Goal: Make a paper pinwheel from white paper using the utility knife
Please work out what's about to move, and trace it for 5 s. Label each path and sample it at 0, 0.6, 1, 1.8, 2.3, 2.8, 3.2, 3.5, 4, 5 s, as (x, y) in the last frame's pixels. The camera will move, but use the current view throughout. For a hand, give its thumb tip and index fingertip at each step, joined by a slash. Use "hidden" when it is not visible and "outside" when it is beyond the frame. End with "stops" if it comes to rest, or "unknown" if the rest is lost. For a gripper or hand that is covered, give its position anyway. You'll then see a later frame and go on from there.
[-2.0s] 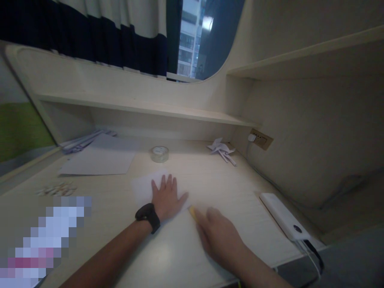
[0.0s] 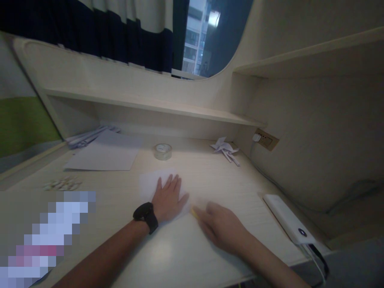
white paper sheet: (152, 189) (153, 189) (164, 197) (166, 200) (166, 200) (166, 200) (166, 201) (166, 203) (167, 204) (168, 216)

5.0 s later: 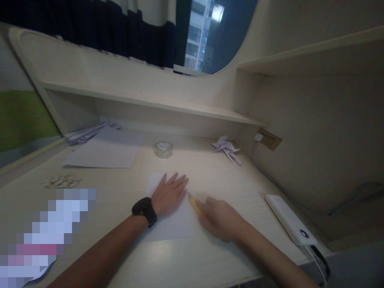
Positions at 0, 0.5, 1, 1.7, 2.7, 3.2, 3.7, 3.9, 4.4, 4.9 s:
yellow utility knife: (197, 208) (194, 207) (194, 206) (195, 204) (194, 199) (194, 196) (207, 183) (213, 176) (219, 176) (224, 180)
white paper sheet: (169, 214) (169, 215) (167, 217) (168, 217) (168, 218) (154, 195) stops
left hand: (186, 191)/(190, 180) (184, 189)/(188, 180) (185, 191)/(190, 180) (185, 188)/(188, 180) (186, 192)/(188, 180) (186, 191)/(188, 180) (185, 192)/(187, 180) (183, 189)/(183, 177) (174, 179)/(174, 173) (176, 228)/(173, 205)
right hand: (203, 217)/(198, 208) (199, 217)/(194, 208) (199, 213)/(196, 208) (199, 211)/(195, 205) (198, 208)/(197, 203) (196, 202)/(195, 197) (209, 190)/(208, 185) (216, 181)/(214, 174) (215, 177)/(214, 170) (165, 175)/(165, 166)

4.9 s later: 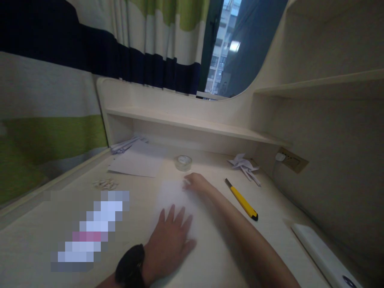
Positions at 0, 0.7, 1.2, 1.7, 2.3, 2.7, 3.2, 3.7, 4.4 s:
white paper sheet: (175, 204) (175, 204) (175, 204) (175, 204) (194, 208) (202, 213) (210, 217) (211, 207) (206, 209)
white paper half-sheet: hidden (175, 192) (162, 158) (162, 159) stops
left hand: (194, 242)/(192, 219) (191, 239)/(192, 234) (190, 243)/(191, 222) (192, 246)/(194, 226) (210, 254)/(219, 241) (212, 267)/(228, 252) (196, 194)/(194, 179) (191, 184)/(187, 190) (186, 178)/(183, 177)
right hand: (185, 188)/(184, 179) (186, 171)/(189, 174) (179, 158)/(178, 158) unknown

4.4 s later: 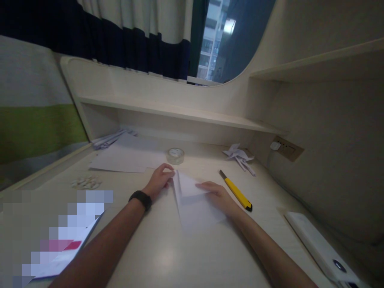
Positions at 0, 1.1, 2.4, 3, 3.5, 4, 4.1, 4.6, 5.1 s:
white paper sheet: (198, 204) (211, 223) (213, 215) (210, 218) (210, 222) (206, 233) (206, 233) (206, 236) (207, 236)
left hand: (177, 172)/(174, 171) (203, 200)/(198, 201) (201, 194)/(204, 186) (201, 195)/(205, 188) (203, 197)/(210, 191) (208, 195)/(205, 202) (208, 196)/(204, 203) (205, 195)/(207, 202) (205, 195)/(206, 203)
right hand: (209, 196)/(197, 186) (207, 190)/(204, 186) (207, 186)/(211, 177) (215, 178)/(215, 178) (216, 179)/(217, 181) (207, 185)/(209, 188) (207, 185)/(208, 188) (210, 182)/(208, 187) (210, 183)/(210, 185)

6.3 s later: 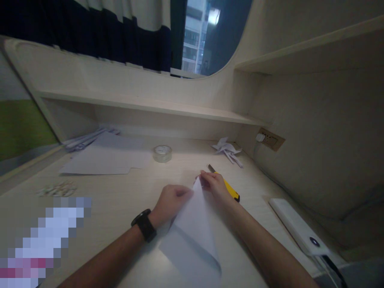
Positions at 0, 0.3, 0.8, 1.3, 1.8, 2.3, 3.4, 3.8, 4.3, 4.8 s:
white paper sheet: (193, 234) (193, 234) (193, 229) (192, 229) (195, 234) (198, 232) (193, 212) (189, 208) (184, 205) (177, 207)
left hand: (192, 193)/(194, 199) (193, 193)/(194, 200) (188, 187)/(189, 196) (185, 187)/(186, 192) (191, 192)/(190, 199) (193, 192)/(189, 203) (182, 181)/(181, 190) (179, 179)/(177, 187) (176, 176)/(175, 185) (173, 176)/(170, 185)
right hand: (200, 172)/(198, 180) (198, 178)/(198, 180) (191, 181)/(194, 190) (190, 182)/(192, 191) (191, 180)/(194, 186) (193, 178)/(195, 184) (187, 187)/(192, 192) (188, 186)/(191, 194) (187, 189)/(192, 197) (187, 202)/(196, 206)

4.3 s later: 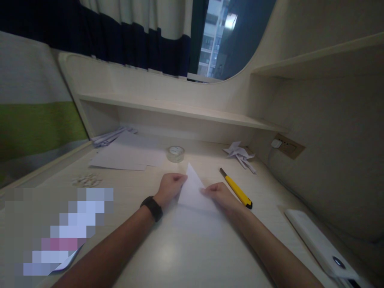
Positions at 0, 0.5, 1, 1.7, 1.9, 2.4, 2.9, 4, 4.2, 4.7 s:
white paper sheet: (196, 205) (189, 206) (186, 203) (194, 207) (201, 223) (204, 236) (205, 239) (200, 232) (197, 237) (190, 225)
left hand: (189, 177)/(187, 185) (186, 176)/(183, 184) (183, 173)/(179, 182) (189, 177)/(186, 185) (201, 187)/(199, 195) (204, 196)/(201, 204) (206, 199)/(199, 208) (200, 184)/(194, 194) (197, 182)/(192, 191) (189, 175)/(185, 181)
right hand: (200, 190)/(204, 198) (199, 202)/(208, 208) (203, 210)/(208, 210) (205, 202)/(207, 204) (205, 184)/(204, 189) (209, 182)/(207, 186) (211, 182)/(212, 185) (200, 189)/(203, 196) (196, 195)/(197, 198) (196, 198)/(198, 203)

